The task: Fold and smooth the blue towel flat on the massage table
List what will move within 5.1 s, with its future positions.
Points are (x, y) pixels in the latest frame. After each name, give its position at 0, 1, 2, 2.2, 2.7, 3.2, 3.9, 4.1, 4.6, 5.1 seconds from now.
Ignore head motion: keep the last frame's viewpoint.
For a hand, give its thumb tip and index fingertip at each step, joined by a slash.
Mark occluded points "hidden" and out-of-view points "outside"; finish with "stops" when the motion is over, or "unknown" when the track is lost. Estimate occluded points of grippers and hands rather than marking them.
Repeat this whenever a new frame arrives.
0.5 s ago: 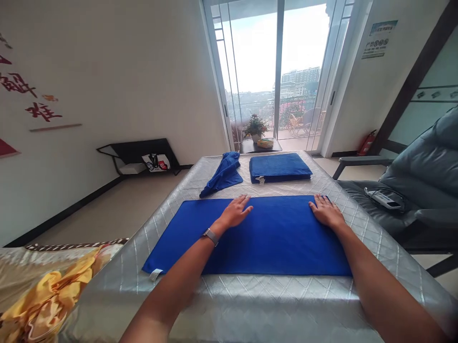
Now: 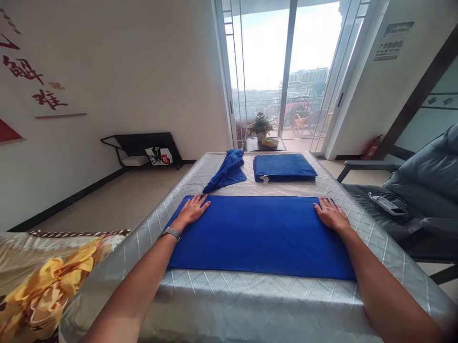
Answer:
left hand: (210, 203)/(207, 195) (203, 201)/(200, 195) (208, 200)/(207, 192) (246, 204)/(247, 198) (209, 206)/(208, 198) (194, 206)/(190, 199) (193, 207)/(190, 200) (192, 207)/(189, 200) (255, 204)/(251, 197) (204, 201)/(201, 195)
right hand: (315, 204)/(320, 197) (249, 207)/(254, 198) (309, 205)/(313, 197) (310, 205)/(313, 197) (310, 205)/(314, 197) (310, 205)/(313, 197) (283, 206)/(287, 197) (308, 205)/(314, 197) stops

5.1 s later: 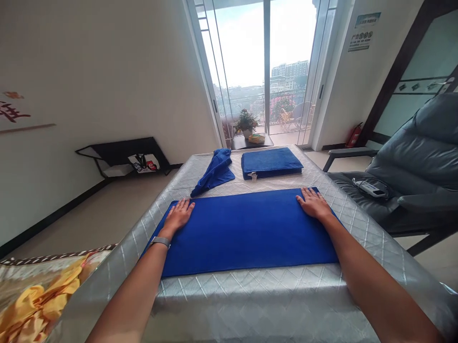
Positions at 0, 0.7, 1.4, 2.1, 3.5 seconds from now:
left hand: (193, 205)/(189, 199) (189, 203)/(183, 198) (188, 203)/(183, 199) (245, 219)/(242, 208) (187, 244)/(184, 228)
right hand: (297, 196)/(302, 188) (267, 198)/(268, 188) (307, 194)/(312, 187) (245, 220)/(245, 208) (317, 232)/(319, 217)

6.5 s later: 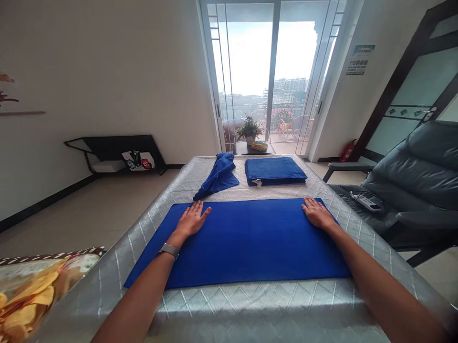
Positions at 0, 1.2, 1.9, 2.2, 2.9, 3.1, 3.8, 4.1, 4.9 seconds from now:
left hand: (209, 209)/(202, 202) (193, 207)/(184, 202) (192, 206)/(183, 202) (192, 198)/(189, 195) (201, 210)/(193, 202) (186, 210)/(179, 204) (186, 210)/(181, 203) (186, 210)/(180, 203) (246, 229)/(244, 216)
right hand: (302, 206)/(303, 199) (239, 213)/(244, 203) (307, 204)/(312, 197) (306, 204)/(311, 197) (306, 204)/(310, 197) (307, 204)/(311, 197) (246, 216)/(250, 205) (295, 207)/(298, 199) (305, 205)/(308, 198)

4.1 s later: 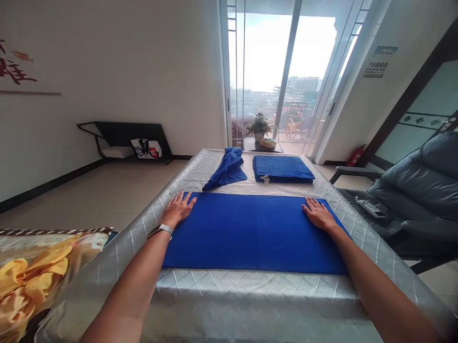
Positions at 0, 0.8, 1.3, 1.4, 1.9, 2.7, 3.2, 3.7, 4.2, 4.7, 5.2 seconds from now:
left hand: (195, 199)/(189, 193) (253, 222)/(251, 210) (184, 223)/(177, 212) (186, 223)/(177, 212) (188, 222)/(179, 211) (187, 222)/(179, 211) (187, 221)/(179, 211) (187, 220)/(180, 211) (182, 221)/(177, 208) (261, 231)/(255, 215) (185, 227)/(177, 215)
right hand: (301, 206)/(305, 198) (311, 205)/(315, 199) (312, 205)/(316, 198) (313, 205)/(316, 199) (258, 219)/(261, 206) (337, 233)/(341, 224) (263, 231)/(265, 217) (303, 231)/(308, 219) (331, 231)/(337, 222) stops

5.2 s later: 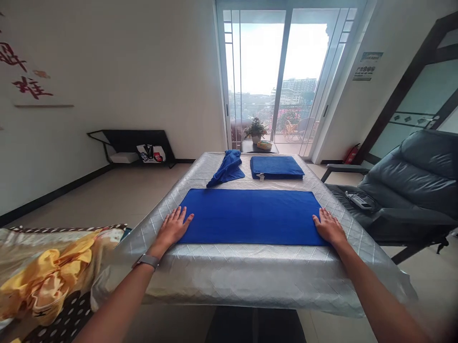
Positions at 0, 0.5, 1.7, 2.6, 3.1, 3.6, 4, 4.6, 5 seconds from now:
left hand: (193, 216)/(186, 207) (193, 216)/(185, 207) (192, 214)/(185, 207) (207, 208)/(200, 200) (196, 209)/(189, 201) (196, 209)/(189, 202) (195, 209)/(189, 202) (213, 200)/(204, 190) (249, 195)/(245, 189)
right hand: (315, 215)/(321, 209) (300, 211)/(304, 203) (309, 212)/(315, 206) (309, 212)/(315, 206) (310, 211)/(315, 205) (249, 200)/(252, 193) (257, 198)/(259, 192) (290, 196)/(295, 190) (291, 196)/(294, 191)

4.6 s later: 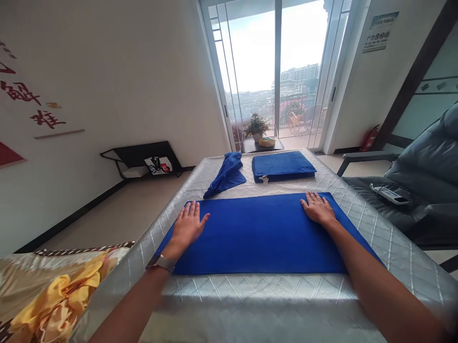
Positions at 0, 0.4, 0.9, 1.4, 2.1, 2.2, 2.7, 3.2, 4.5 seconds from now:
left hand: (209, 215)/(200, 203) (251, 203)/(247, 197) (201, 206)/(198, 200) (198, 205)/(192, 200) (198, 205)/(193, 200) (198, 205)/(193, 200) (198, 205)/(192, 201) (229, 201)/(226, 196) (198, 204)/(193, 199)
right hand: (301, 200)/(306, 192) (302, 200)/(306, 193) (313, 199)/(317, 192) (320, 197)/(326, 191) (271, 206)/(274, 197) (284, 204)/(287, 195) (313, 200)/(320, 193) (312, 199)/(318, 193) (308, 200)/(312, 192)

